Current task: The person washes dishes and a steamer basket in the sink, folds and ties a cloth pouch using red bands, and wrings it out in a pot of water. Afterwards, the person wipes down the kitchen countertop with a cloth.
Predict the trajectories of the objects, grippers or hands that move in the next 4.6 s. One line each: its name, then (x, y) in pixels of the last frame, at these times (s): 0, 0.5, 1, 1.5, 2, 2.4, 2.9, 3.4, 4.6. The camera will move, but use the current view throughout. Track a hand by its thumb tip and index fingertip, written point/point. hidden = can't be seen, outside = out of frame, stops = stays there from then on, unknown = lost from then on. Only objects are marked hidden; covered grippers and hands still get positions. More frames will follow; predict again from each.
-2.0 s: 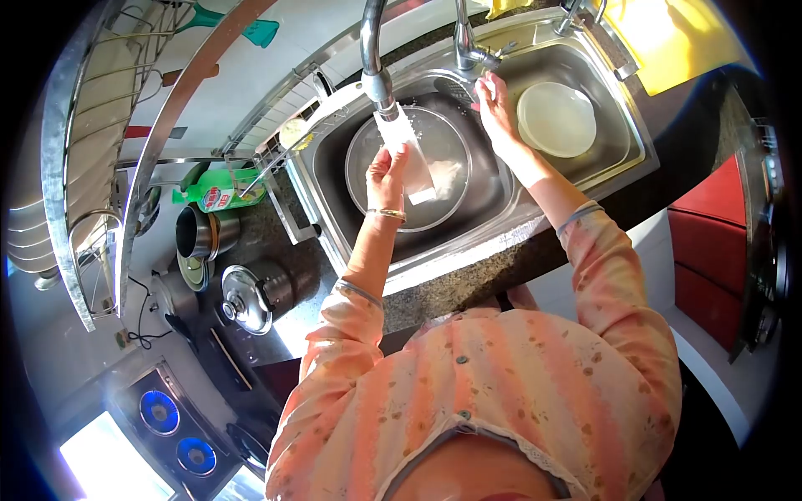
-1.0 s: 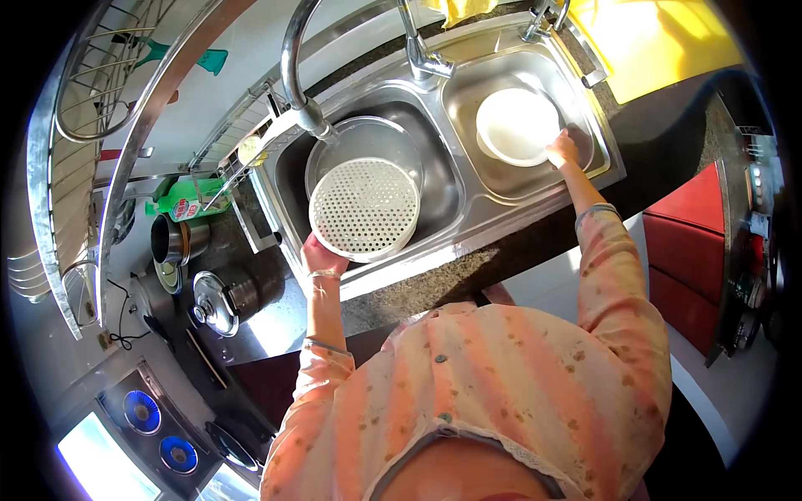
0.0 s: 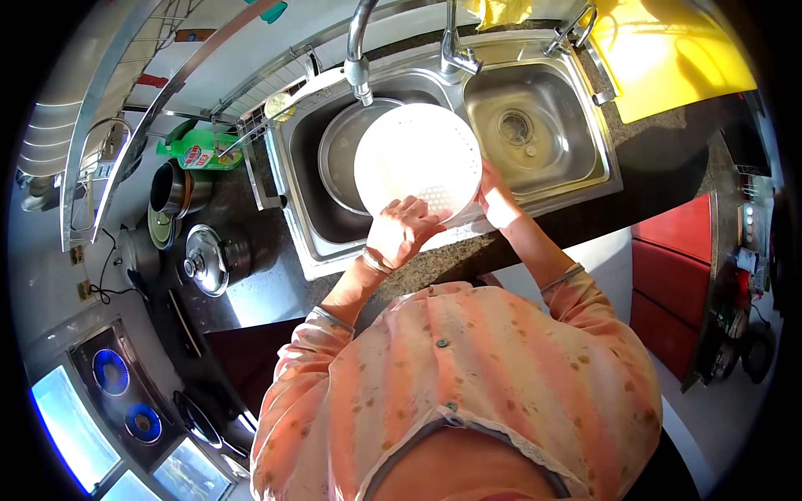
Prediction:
white perforated steamer basket: (417, 164) (418, 180) (391, 166) (384, 135) (401, 119) (374, 141) (345, 149) (271, 186) (285, 173)
white plastic bowl: (422, 167) (420, 184) (394, 169) (390, 140) (403, 125) (377, 147) (352, 153) (290, 185) (304, 173)
clear round plastic lid: (524, 135) (524, 135) (524, 135) (524, 135) (525, 139) (519, 137) (524, 135) (365, 127) (458, 103)
left hand: (442, 232)/(447, 211) (384, 209)/(370, 188) (364, 190)/(354, 174) (358, 139)/(337, 113) (351, 120)/(350, 123) (340, 159)/(355, 155) (318, 167)/(296, 149) (263, 217)/(230, 203) (276, 210)/(245, 191)
right hand: (469, 161)/(457, 154) (471, 156)/(454, 153) (437, 145)/(448, 127) (479, 62)/(478, 50) (550, 144)/(565, 142) (546, 149)/(548, 149) (563, 144)/(560, 139) (407, 135)/(401, 131) (491, 73)/(481, 63)

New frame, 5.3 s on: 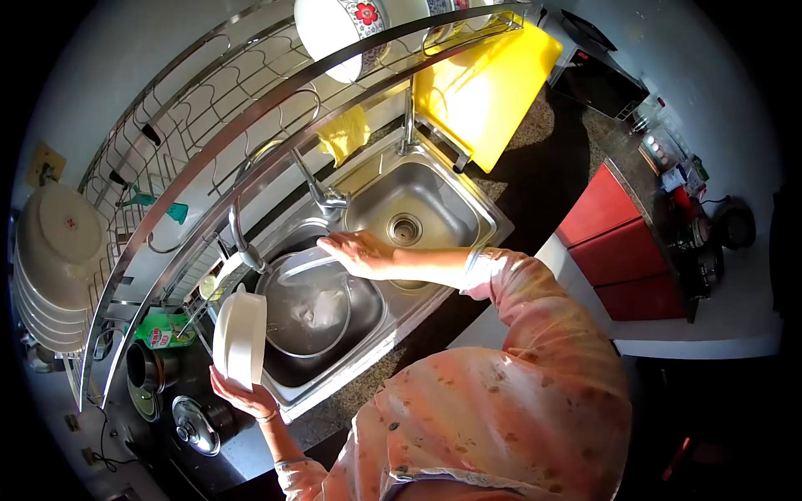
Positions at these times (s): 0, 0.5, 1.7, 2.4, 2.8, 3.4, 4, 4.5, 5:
white perforated steamer basket: (228, 338) (240, 334) (287, 346) (295, 346) (358, 306) (557, 236) (644, 123) (648, 57) (629, 53)
white plastic bowl: (249, 339) (260, 334) (296, 340) (298, 337) (351, 300) (538, 242) (640, 134) (649, 62) (629, 57)
clear round plastic lid: (308, 264) (337, 259) (287, 343) (296, 346) (363, 307) (568, 234) (647, 120) (653, 55) (635, 51)
left hand: (243, 369)/(211, 366) (247, 362)/(218, 357) (275, 369)/(264, 354) (268, 362)/(240, 343) (338, 334)/(338, 322) (539, 248)/(523, 246) (579, 161)/(568, 156) (571, 161)/(558, 159) (578, 158)/(565, 156)
right hand: (340, 255)/(321, 240) (359, 246)/(347, 236) (325, 329)/(312, 296) (331, 338)/(325, 307) (388, 311)/(404, 271) (581, 247)/(581, 227) (667, 138)/(656, 132) (661, 63)/(659, 63) (646, 57)/(642, 61)

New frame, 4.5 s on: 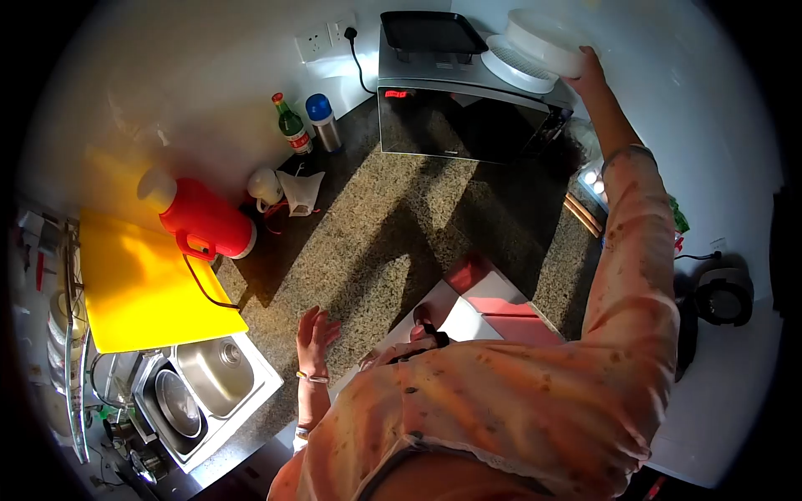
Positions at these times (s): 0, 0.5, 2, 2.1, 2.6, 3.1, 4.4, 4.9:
white perforated steamer basket: (546, 38) (522, 41) hidden hidden hidden hidden hidden hidden
white plastic bowl: (546, 48) (521, 49) (516, 59) stops
clear round plastic lid: (549, 31) (524, 36) hidden hidden hidden hidden hidden hidden
red band: (272, 210) (272, 210) (272, 210) (272, 210) (272, 220) (297, 284) (283, 302) (284, 290)
left hand: (319, 318)/(317, 307) (341, 305)/(336, 296) (299, 421)/(292, 416) (295, 436)/(290, 432) (291, 420)/(289, 416) (298, 309)/(268, 294) (269, 302)/(277, 295) (274, 288)/(279, 285)
right hand: (573, 43)/(574, 44) (552, 40)/(550, 47) (348, 300)/(342, 296) (332, 307)/(328, 302) (277, 235)/(271, 215) (300, 288)/(297, 288) (290, 290)/(292, 290) (286, 294)/(281, 294)

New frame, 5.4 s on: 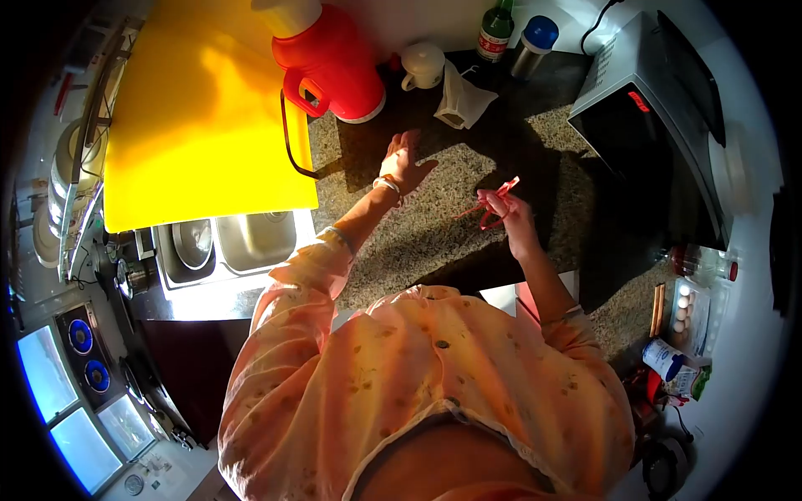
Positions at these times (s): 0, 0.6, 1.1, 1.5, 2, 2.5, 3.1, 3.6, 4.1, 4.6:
red band: (496, 204) (516, 170) (437, 229) (445, 243) (472, 227) (421, 226) (418, 219) (430, 203) (459, 225) (465, 230)
white cloth pouch: (462, 100) (464, 182) (421, 228) (429, 233) (414, 218) (409, 207) (406, 200) (417, 189) (476, 213) (466, 217)
left hand: (436, 164)/(421, 132) (434, 177)/(429, 158) (382, 236)/(376, 222) (390, 240)/(389, 225) (375, 219)/(363, 206) (373, 220)/(360, 213) (364, 214)/(349, 215) (376, 211)/(364, 208) (425, 235)/(443, 231) (423, 245)/(415, 230)
right hand: (491, 194)/(483, 195) (529, 152)/(501, 162) (459, 188)/(446, 210) (465, 199)/(448, 221) (460, 206)/(461, 189) (429, 215)/(425, 194) (426, 208)/(422, 182) (429, 195)/(432, 190) (463, 220)/(452, 207) (470, 207)/(452, 206)

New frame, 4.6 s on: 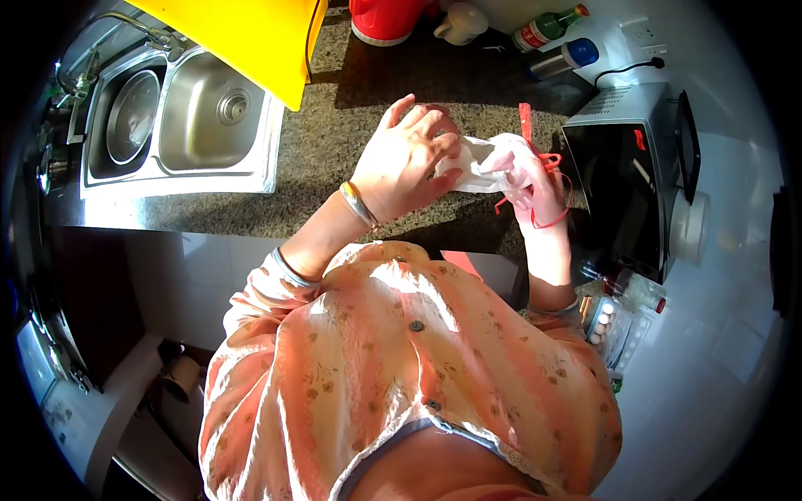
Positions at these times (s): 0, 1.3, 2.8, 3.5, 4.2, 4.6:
red band: (544, 163) (520, 163) (492, 181) (441, 157) (455, 162) (443, 135)
white cloth pouch: (486, 164) (466, 145) (422, 149) (417, 119) (394, 112) (426, 128)
left hand: (452, 172)/(453, 153) (430, 135)/(443, 138) (399, 138)/(410, 138) (408, 142)/(399, 123) (376, 126)/(381, 117) (423, 161)/(413, 132)
right hand: (523, 150)/(500, 144) (495, 149)/(478, 143) (457, 142)/(444, 126) (421, 132)/(415, 121) (441, 129)/(415, 130) (425, 112)/(413, 115)

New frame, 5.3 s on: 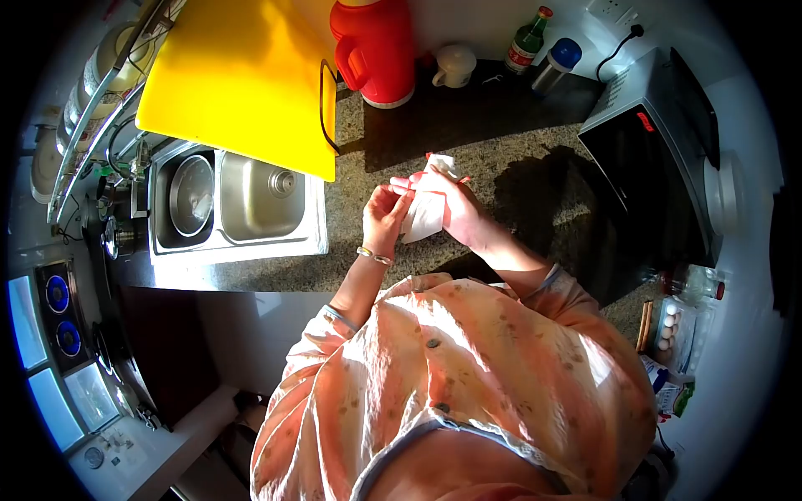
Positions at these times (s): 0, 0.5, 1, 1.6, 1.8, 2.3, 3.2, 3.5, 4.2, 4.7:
red band: (454, 177) (447, 179) (421, 194) (448, 266) (459, 261) (446, 217) (503, 253) (521, 322) hidden hidden
white cloth pouch: (427, 200) (426, 203) (415, 198) (445, 272) (458, 255) (445, 211) (493, 229) (540, 311) (650, 424) (648, 402)
left hand: (410, 193)/(403, 192) (422, 207)/(434, 201) (396, 200)/(412, 201) (442, 249)/(449, 248) (441, 256)/(458, 246) (441, 222)/(451, 213) (473, 235)/(474, 232) (467, 261)/(469, 260) (514, 281)/(513, 278) (571, 337)/(567, 333)
right hand: (437, 167)/(420, 182) (440, 156)/(418, 173) (419, 197)/(413, 181) (459, 279)/(453, 272) (475, 267)/(470, 255) (456, 217)/(464, 207) (504, 245)/(503, 239) (537, 328)/(533, 323) (648, 433)/(650, 436) (647, 408)/(647, 407)

